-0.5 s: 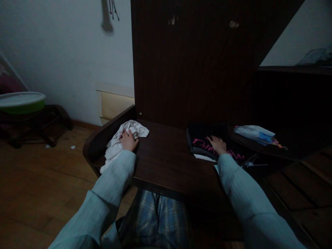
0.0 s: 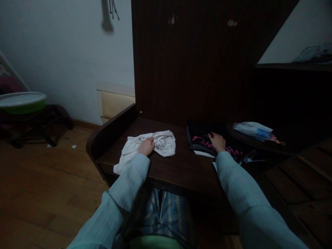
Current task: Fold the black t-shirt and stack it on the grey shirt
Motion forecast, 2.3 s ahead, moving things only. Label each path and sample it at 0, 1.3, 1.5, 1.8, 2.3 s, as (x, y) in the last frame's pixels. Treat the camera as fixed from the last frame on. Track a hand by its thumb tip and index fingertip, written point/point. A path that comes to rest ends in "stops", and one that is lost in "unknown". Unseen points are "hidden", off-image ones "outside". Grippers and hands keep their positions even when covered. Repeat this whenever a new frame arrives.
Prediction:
pale grey shirt: (146, 147) (155, 155) (162, 157) (180, 157) (175, 172)
left hand: (152, 142)/(153, 143) (154, 163)/(154, 154) (147, 159)/(148, 157) (141, 145)/(139, 146) (146, 146)/(146, 144)
right hand: (209, 135)/(211, 134) (184, 163)/(182, 162) (201, 153)/(199, 151) (235, 139)/(229, 136) (213, 142)/(206, 139)

